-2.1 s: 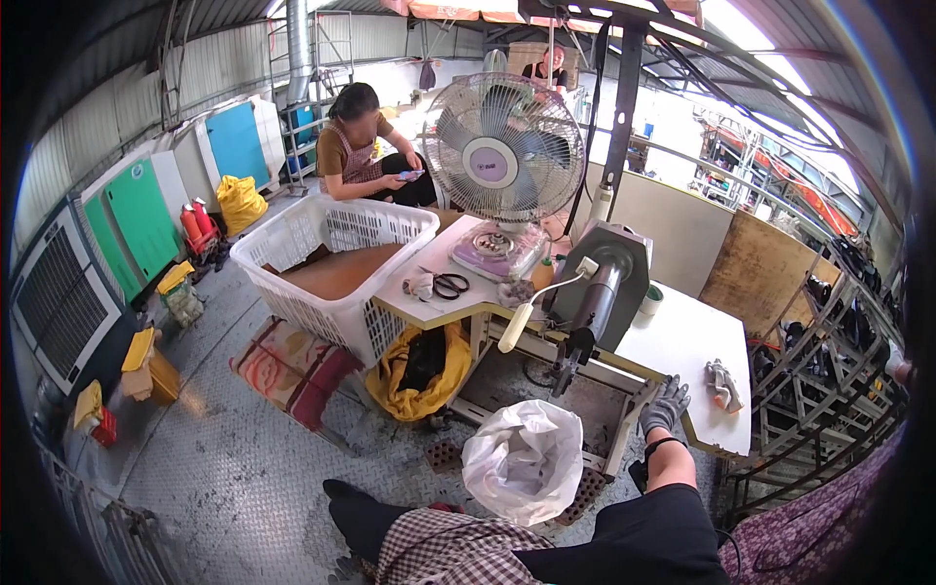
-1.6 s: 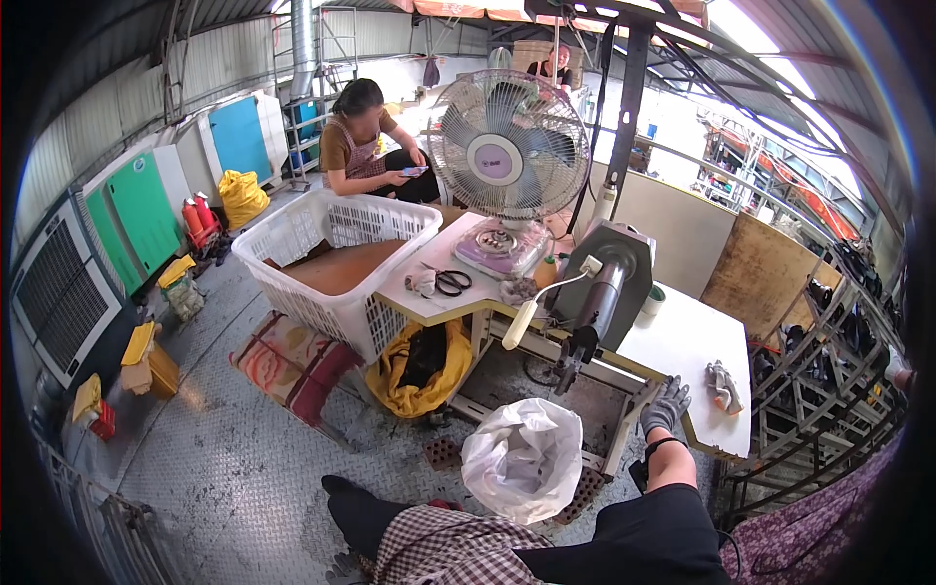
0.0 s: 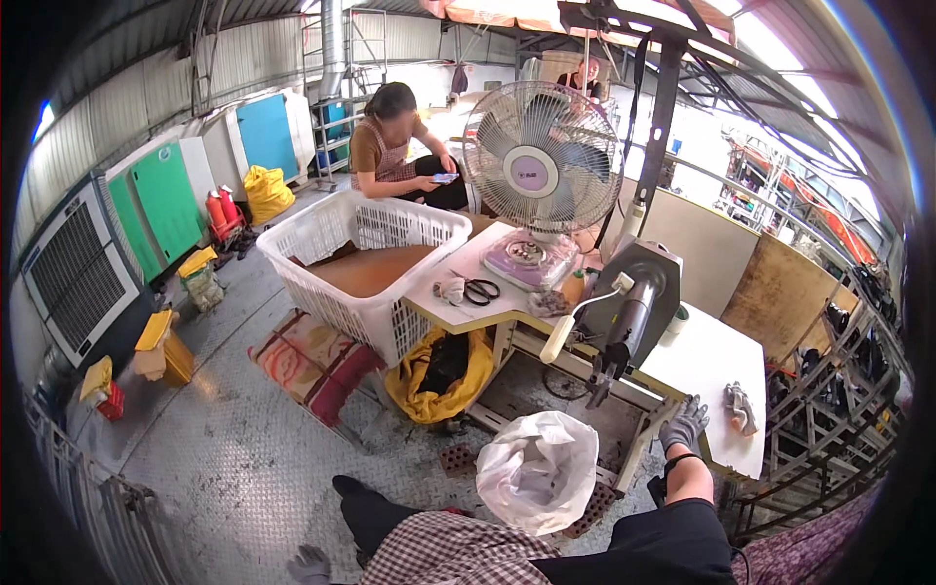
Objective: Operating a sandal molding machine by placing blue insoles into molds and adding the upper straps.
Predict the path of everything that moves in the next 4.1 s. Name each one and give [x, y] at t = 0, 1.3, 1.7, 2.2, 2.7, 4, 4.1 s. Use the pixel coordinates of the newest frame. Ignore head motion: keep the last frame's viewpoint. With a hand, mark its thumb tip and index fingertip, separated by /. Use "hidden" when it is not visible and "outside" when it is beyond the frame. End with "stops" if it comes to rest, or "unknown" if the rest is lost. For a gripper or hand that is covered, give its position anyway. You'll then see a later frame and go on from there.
left hand: [291, 559]/[295, 549] [360, 566]/[355, 560] [362, 567]/[353, 561] [360, 579]/[349, 569] [327, 581]/[328, 568] [346, 579]/[338, 561] [326, 572]/[334, 562]
right hand: [670, 421]/[688, 395] [660, 420]/[682, 394] [663, 420]/[683, 395] [672, 415]/[687, 392] [666, 422]/[684, 395] [652, 406]/[662, 395] [661, 408]/[671, 393]

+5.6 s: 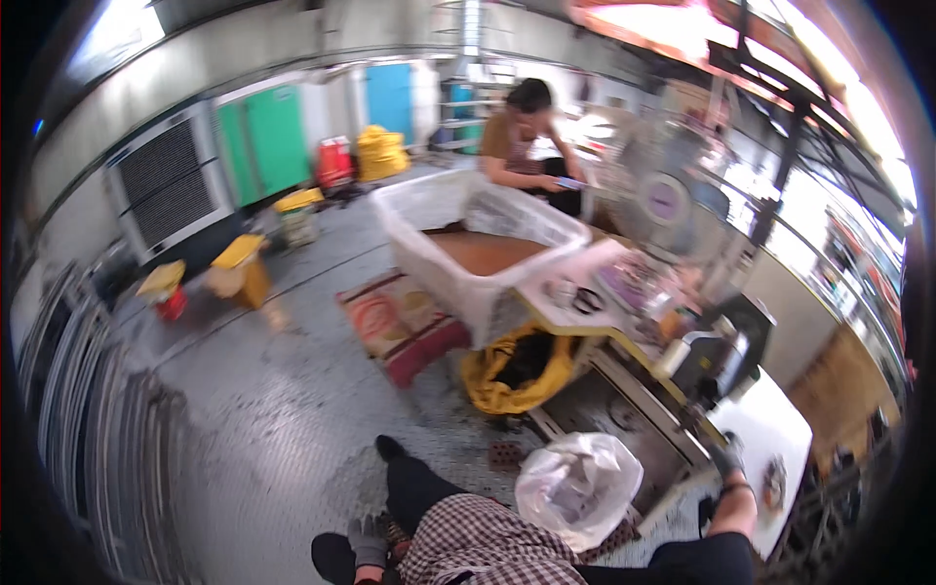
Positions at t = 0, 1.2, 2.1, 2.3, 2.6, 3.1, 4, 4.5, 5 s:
left hand: [378, 528]/[375, 514] [338, 525]/[344, 519] [337, 525]/[344, 520] [338, 527]/[345, 521] [344, 526]/[349, 515] [359, 519]/[371, 508] [355, 521]/[367, 517] [365, 513]/[375, 511] [363, 520]/[375, 512]

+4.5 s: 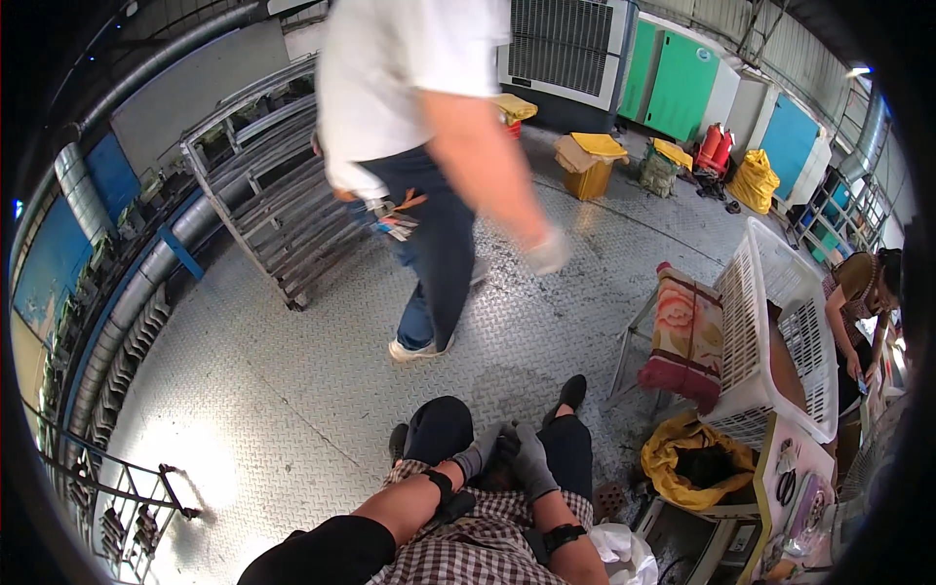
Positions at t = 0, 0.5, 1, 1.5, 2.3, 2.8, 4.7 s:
left hand: [504, 425]/[512, 433] [495, 426]/[510, 432] [502, 425]/[512, 437] [496, 422]/[509, 431] [495, 425]/[509, 430] [483, 414]/[499, 421] [476, 423]/[492, 423]
right hand: [521, 426]/[511, 423] [508, 430]/[499, 428] [513, 429]/[505, 427] [508, 426]/[501, 421] [509, 427]/[498, 427] [495, 420]/[487, 420] [490, 422]/[483, 422]

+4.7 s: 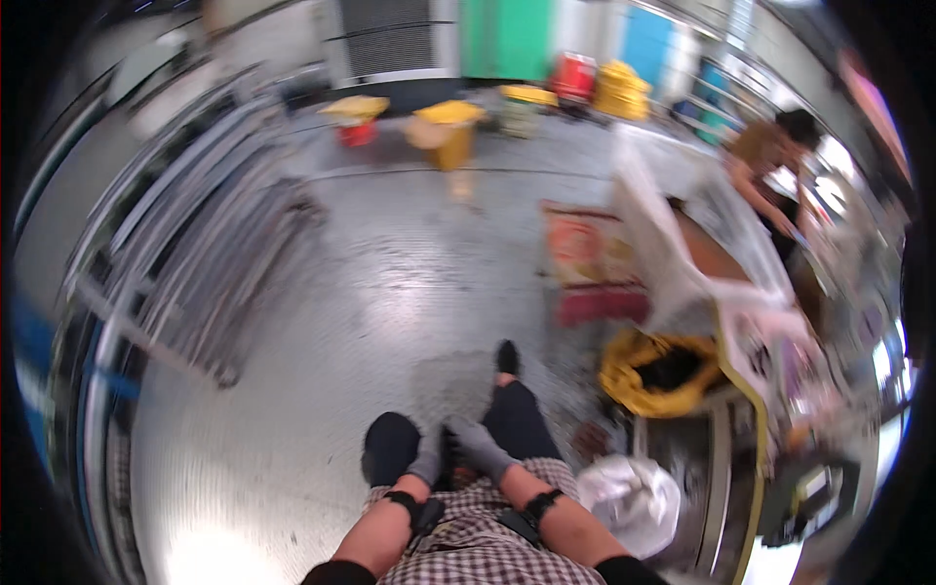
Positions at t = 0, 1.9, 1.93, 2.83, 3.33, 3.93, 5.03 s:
left hand: [425, 426]/[439, 419] [445, 440]/[443, 424] [446, 440]/[444, 424] [433, 410]/[449, 409] [423, 405]/[445, 403] [432, 412]/[450, 410] [450, 421]/[461, 413]
right hand: [430, 423]/[424, 425] [437, 415]/[430, 414] [437, 415]/[431, 416] [437, 416]/[429, 426] [442, 407]/[438, 421] [437, 426]/[433, 405] [445, 411]/[441, 403]

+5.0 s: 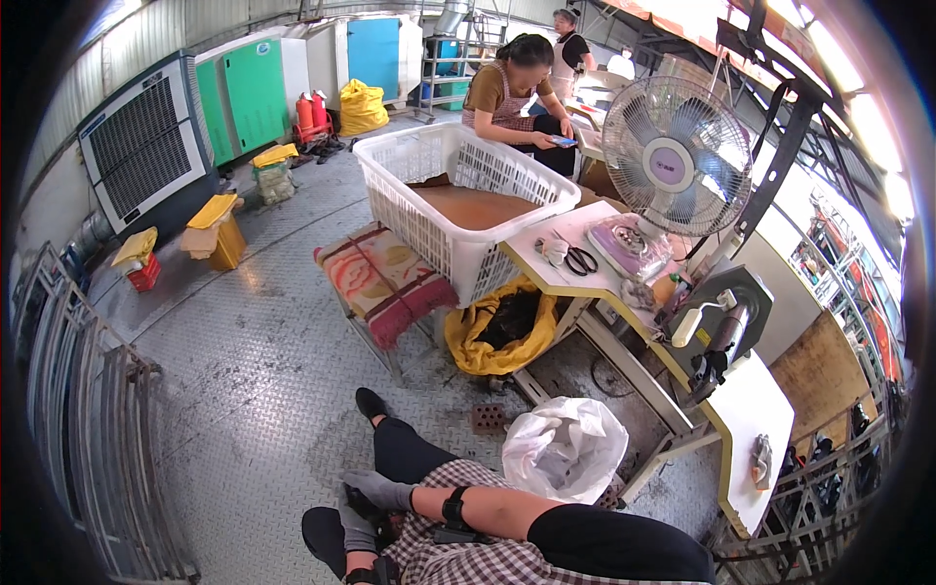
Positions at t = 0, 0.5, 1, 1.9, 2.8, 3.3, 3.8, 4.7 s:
left hand: [360, 486]/[365, 473] [354, 480]/[367, 471] [295, 484]/[303, 472] [305, 473]/[294, 466] [359, 470]/[361, 470] [377, 481]/[375, 488] [385, 469]/[388, 477] [132, 415]/[141, 414]
right hand: [346, 481]/[339, 477] [353, 480]/[349, 479] [368, 472]/[361, 476] [347, 476]/[347, 478] [379, 463]/[371, 473] [375, 501]/[359, 492] [378, 460]/[374, 472] [355, 469]/[353, 474]

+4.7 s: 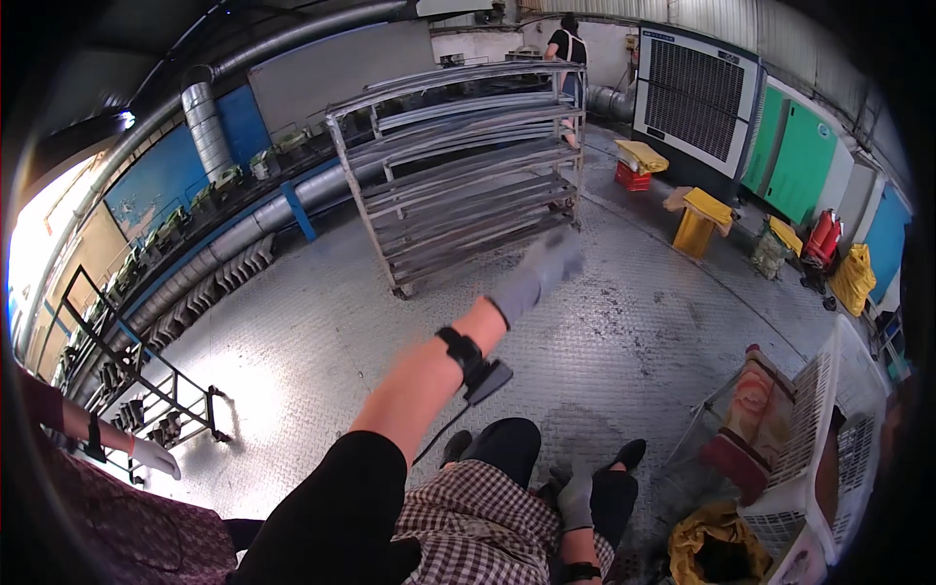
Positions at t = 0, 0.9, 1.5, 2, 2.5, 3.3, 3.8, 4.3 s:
left hand: [577, 239]/[577, 245] [572, 458]/[578, 458] [560, 457]/[571, 462] [542, 472]/[555, 470] [400, 382]/[407, 380] [270, 400]/[285, 410] [214, 325]/[224, 330] [184, 282]/[189, 290]
right hand: [579, 458]/[571, 455] [572, 460]/[564, 454] [574, 463]/[567, 460] [558, 470]/[552, 468] [558, 420]/[551, 423] [375, 281]/[374, 281] [392, 246]/[394, 243] [294, 235]/[299, 246]

